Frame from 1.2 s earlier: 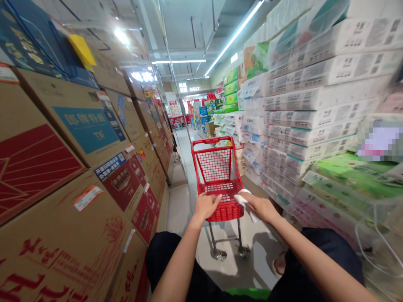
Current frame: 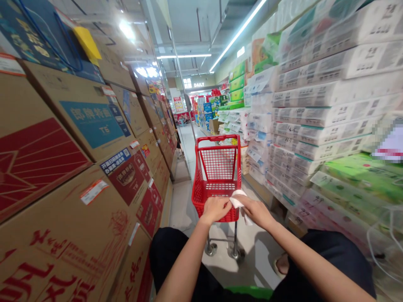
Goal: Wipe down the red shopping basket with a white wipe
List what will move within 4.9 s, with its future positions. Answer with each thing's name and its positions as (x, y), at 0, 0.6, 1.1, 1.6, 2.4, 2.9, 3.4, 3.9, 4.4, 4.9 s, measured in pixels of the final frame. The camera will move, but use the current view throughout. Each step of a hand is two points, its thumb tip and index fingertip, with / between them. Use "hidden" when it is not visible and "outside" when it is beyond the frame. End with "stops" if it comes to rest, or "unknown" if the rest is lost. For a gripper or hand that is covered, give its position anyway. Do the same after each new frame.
red shopping cart: (218, 182) (219, 184) (218, 185) (217, 184) (231, 182) (234, 181) (234, 180) (235, 181) (237, 180) (240, 180)
white wipe: (239, 199) (239, 195) (238, 186) (234, 193) (236, 193) (242, 188) (244, 183) (246, 181) (237, 185) (249, 182)
left hand: (231, 202)/(229, 207) (234, 205)/(231, 210) (229, 209)/(226, 214) (237, 206)/(230, 209) (230, 206)/(224, 209) (231, 204)/(226, 204) (233, 198)/(229, 199) (231, 199)/(230, 195) (226, 193)/(223, 192) (229, 192)/(225, 192)
right hand: (243, 205)/(233, 196) (244, 200)/(235, 192) (240, 190)/(233, 184) (236, 198)/(229, 191) (236, 198)/(230, 191) (242, 196)/(235, 185) (244, 190)/(237, 180) (246, 188)/(239, 179) (237, 193)/(230, 182) (249, 189)/(241, 177)

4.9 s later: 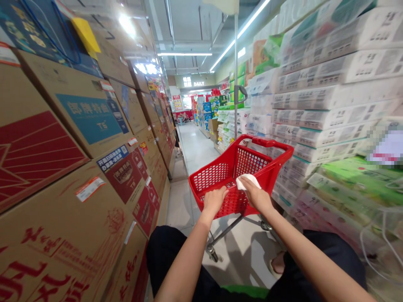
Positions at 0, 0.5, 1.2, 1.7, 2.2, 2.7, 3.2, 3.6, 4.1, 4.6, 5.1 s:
red shopping cart: (239, 180) (240, 180) (242, 179) (241, 179) (241, 178) (239, 179) (236, 181) (233, 180) (233, 181) (231, 181) (229, 182)
white wipe: (248, 182) (259, 177) (255, 178) (243, 186) (249, 182) (250, 182) (240, 191) (244, 185) (244, 186) (246, 184) (248, 186)
left hand: (228, 192)/(224, 191) (228, 192)/(224, 192) (228, 193)/(223, 193) (230, 193)/(225, 192) (231, 192)/(227, 191) (236, 200)/(232, 192) (234, 202)/(231, 194) (235, 201)/(231, 196) (232, 204)/(228, 202) (237, 203)/(232, 200) (242, 214)/(231, 209)
right hand: (248, 189)/(241, 177) (261, 182)/(252, 170) (255, 185)/(249, 175) (246, 194)/(237, 181) (251, 191)/(243, 178) (251, 190)/(244, 176) (244, 198)/(235, 185) (246, 193)/(237, 180) (245, 194)/(235, 182) (247, 192)/(238, 180) (251, 195)/(241, 183)

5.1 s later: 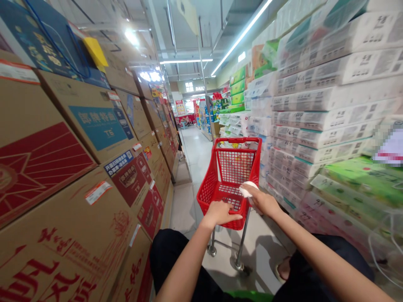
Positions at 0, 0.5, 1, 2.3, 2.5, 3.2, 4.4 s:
white wipe: (248, 190) (246, 202) (249, 204) (253, 200) (256, 200) (259, 200) (249, 201)
left hand: (243, 217)/(232, 213) (240, 214)/(234, 209) (236, 210)/(232, 207) (243, 209)/(235, 208) (245, 209)/(237, 207) (248, 209)/(241, 207) (241, 207)/(238, 202)
right hand: (252, 199)/(242, 187) (252, 211)/(239, 199) (250, 214)/(238, 200) (257, 208)/(246, 195) (259, 209)/(250, 195) (263, 212)/(252, 196) (257, 214)/(245, 195)

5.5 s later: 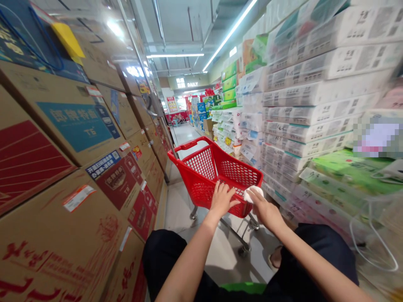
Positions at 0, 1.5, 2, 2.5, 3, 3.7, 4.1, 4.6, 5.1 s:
white wipe: (253, 195) (253, 192) (267, 193) (264, 193) (251, 192) (238, 193) (238, 197) (231, 194) (221, 192)
left hand: (239, 201)/(235, 192) (235, 192)/(236, 183) (239, 194)/(236, 189) (240, 194)/(237, 190) (237, 193)/(236, 190) (229, 185)/(236, 179) (241, 192)/(239, 185) (240, 194)/(245, 188) (232, 196)/(236, 186)
right hand: (256, 205)/(246, 190) (257, 203)/(245, 185) (268, 209)/(262, 188) (267, 207)/(258, 187) (256, 205)/(245, 187) (241, 199)/(245, 179) (253, 196)/(257, 192) (249, 197)/(251, 191) (248, 197)/(254, 198)

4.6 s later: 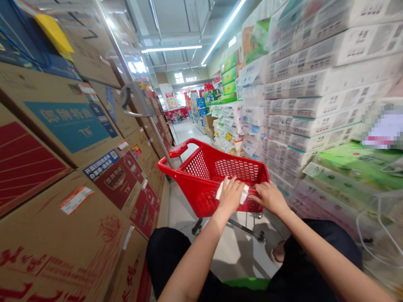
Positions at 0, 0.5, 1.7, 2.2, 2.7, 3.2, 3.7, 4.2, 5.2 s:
white wipe: (232, 192) (222, 190) (229, 189) (215, 186) (210, 185) (220, 187) (210, 183) (203, 180) (212, 180)
left hand: (242, 192)/(247, 185) (233, 194)/(238, 184) (235, 198)/(242, 186) (222, 193)/(227, 180) (217, 192)/(222, 181) (224, 195)/(231, 183) (216, 191)/(223, 179) (208, 188)/(216, 177) (218, 186)/(224, 175)
right hand: (251, 195)/(253, 189) (250, 195)/(256, 195) (249, 194)/(256, 194) (246, 194)/(253, 193) (246, 195)/(252, 195) (247, 194)/(252, 194) (247, 192)/(245, 184) (246, 196)/(240, 179) (258, 192)/(260, 191)

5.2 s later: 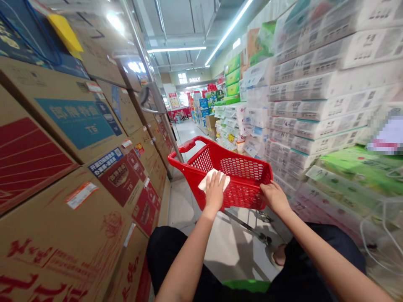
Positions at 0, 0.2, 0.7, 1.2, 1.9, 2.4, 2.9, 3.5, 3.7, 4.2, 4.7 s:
red shopping cart: (221, 175) (220, 175) (217, 176) (213, 178) (216, 176) (216, 177) (218, 177) (219, 177) (219, 177) (220, 176) (223, 175)
white wipe: (214, 180) (222, 183) (211, 182) (230, 190) (232, 189) (218, 184) (202, 179) (186, 174) (203, 179) (213, 183) (233, 186)
left hand: (219, 187)/(226, 176) (232, 189)/(236, 178) (218, 187)/(224, 178) (234, 199)/(244, 188) (235, 196)/(244, 185) (227, 190)/(232, 180) (209, 184)/(215, 176) (194, 179)/(199, 170) (207, 185)/(214, 176) (219, 188)/(224, 178) (231, 189)/(233, 174)
right hand: (260, 194)/(261, 193) (256, 194)/(257, 193) (250, 196)/(251, 195) (248, 197)/(247, 195) (250, 196)/(250, 194) (252, 193)/(252, 189) (247, 196)/(241, 185) (246, 196)/(242, 184) (245, 197)/(242, 184) (241, 199)/(239, 185) (238, 192)/(236, 178)

